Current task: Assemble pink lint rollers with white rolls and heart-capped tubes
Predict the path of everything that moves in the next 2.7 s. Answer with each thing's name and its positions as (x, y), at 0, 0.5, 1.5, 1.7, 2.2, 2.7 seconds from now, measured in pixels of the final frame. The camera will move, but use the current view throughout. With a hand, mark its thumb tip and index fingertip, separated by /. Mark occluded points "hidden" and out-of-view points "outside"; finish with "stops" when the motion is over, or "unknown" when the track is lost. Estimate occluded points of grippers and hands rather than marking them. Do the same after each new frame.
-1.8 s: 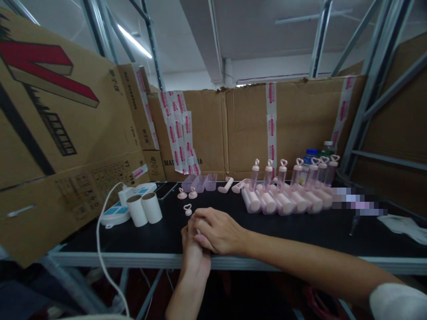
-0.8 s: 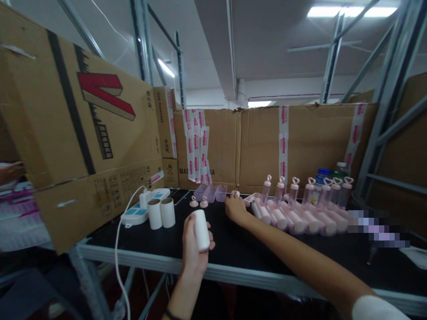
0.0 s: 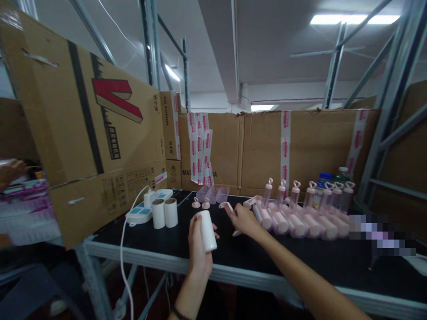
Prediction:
white paper roll: (207, 231) (211, 234) (225, 240) (224, 240) (226, 245) (227, 240)
pink roller frame: (230, 216) (222, 231) (236, 237) (236, 237) (237, 241) (236, 238)
left hand: (203, 216)/(203, 215) (204, 220)/(205, 220) (232, 225)/(226, 216) (232, 226)/(227, 218) (233, 228)/(229, 221) (234, 229)/(226, 211)
right hand: (227, 210)/(233, 216) (224, 219)/(220, 224) (237, 213)/(231, 223) (237, 213)/(231, 225) (236, 213)/(233, 228) (239, 214)/(229, 221)

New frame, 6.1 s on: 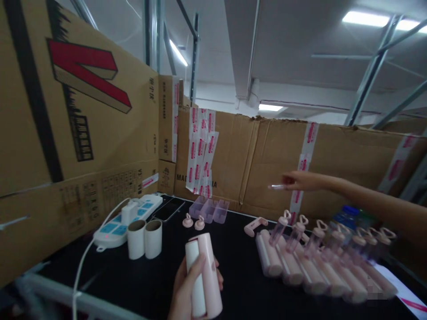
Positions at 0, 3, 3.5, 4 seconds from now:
pink roller frame: (209, 274) (212, 282) (179, 299) (177, 319)
clear pink handle tube: (278, 187) (233, 287) (168, 255) (182, 260)
left hand: (207, 251)/(209, 256) (212, 285)/(207, 247) (186, 266)/(182, 265) (183, 273)/(187, 272)
right hand: (280, 186)/(286, 186) (232, 302)/(233, 293) (221, 234)/(218, 235) (191, 244)/(193, 253)

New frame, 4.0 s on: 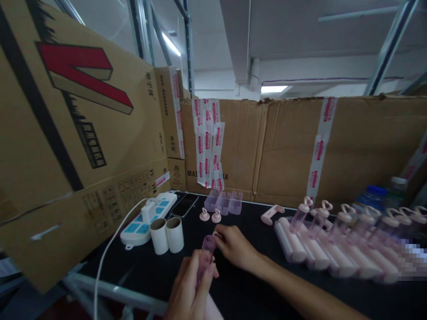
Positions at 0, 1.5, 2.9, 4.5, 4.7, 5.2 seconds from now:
white paper roll: hidden hidden (217, 263) (281, 232) (291, 235) (288, 242)
pink roller frame: (211, 308) hidden (198, 256) (262, 230) (273, 233) (275, 236)
clear pink handle tube: (207, 253) (222, 261) (177, 237) (258, 214) (270, 217) (278, 222)
pink heart cap: hidden (228, 247) (156, 226) (259, 197) (272, 202) (282, 206)
clear purple roller cover: (236, 203) (236, 203) (262, 245) (279, 240) (290, 243) (283, 245)
left hand: (210, 266)/(213, 263) (220, 271)/(224, 265) (187, 230)/(186, 236) (267, 219)/(267, 211) (277, 224)/(279, 217) (257, 221)/(266, 207)
right hand: (212, 237)/(214, 245) (221, 236)/(226, 254) (274, 227)/(271, 214) (353, 253)/(342, 240) (416, 221)/(400, 217) (393, 175)/(379, 174)

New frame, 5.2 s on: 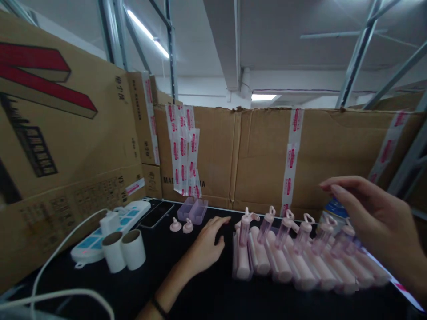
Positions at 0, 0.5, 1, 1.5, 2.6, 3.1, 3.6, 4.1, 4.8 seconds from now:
white paper roll: (133, 250) (133, 250) (130, 249) (139, 250) (159, 279) (177, 282) (183, 276) stops
round pink roll end plug: hidden hidden hidden hidden hidden hidden (198, 248) (167, 296) (171, 289)
round pink roll end plug: hidden hidden hidden hidden hidden hidden (193, 291) (193, 291) (198, 276)
left hand: (221, 236)/(232, 220) (171, 227)/(176, 220) (138, 237)/(131, 228) (136, 250)/(136, 250) (148, 296)/(140, 272) (164, 313)/(161, 282) (177, 313)/(169, 276) unknown
right hand: (333, 193)/(324, 191) (309, 239)/(305, 229) (276, 181)/(274, 179) (192, 226)/(194, 223) (177, 235)/(180, 226) (185, 244)/(187, 236) (193, 252)/(193, 243) (172, 304)/(172, 299) outside/(153, 304)

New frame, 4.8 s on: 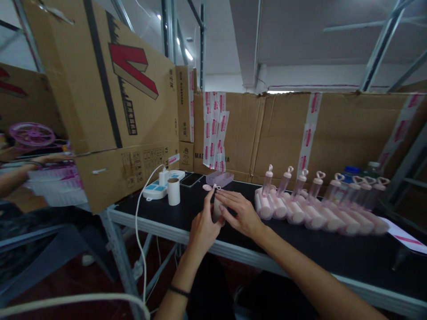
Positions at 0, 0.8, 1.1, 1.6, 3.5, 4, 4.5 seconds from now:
white paper roll: (218, 208) (221, 208) (202, 200) (209, 199) (209, 207) stops
round pink roll end plug: (220, 194) (221, 194) (186, 196) (193, 197) (209, 224) stops
left hand: (223, 213)/(214, 190) (225, 211)/(221, 196) (206, 197)/(189, 193) (211, 196)/(195, 197) (211, 197)/(208, 190) stops
right hand: (222, 208)/(212, 196) (233, 209)/(229, 207) (225, 207)/(227, 195) (226, 204)/(228, 195) unknown

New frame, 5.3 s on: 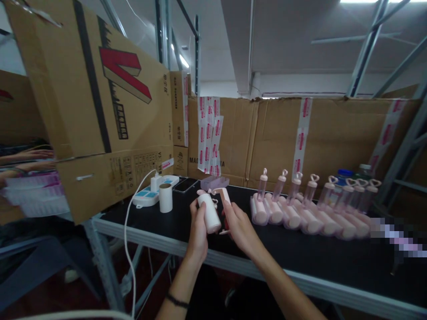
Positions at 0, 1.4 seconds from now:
white paper roll: (209, 213) (216, 220)
pink roller frame: (225, 204) (229, 223)
left hand: (206, 203)/(203, 198) (223, 208)/(217, 199)
right hand: (225, 201)/(223, 216) (229, 197)/(226, 207)

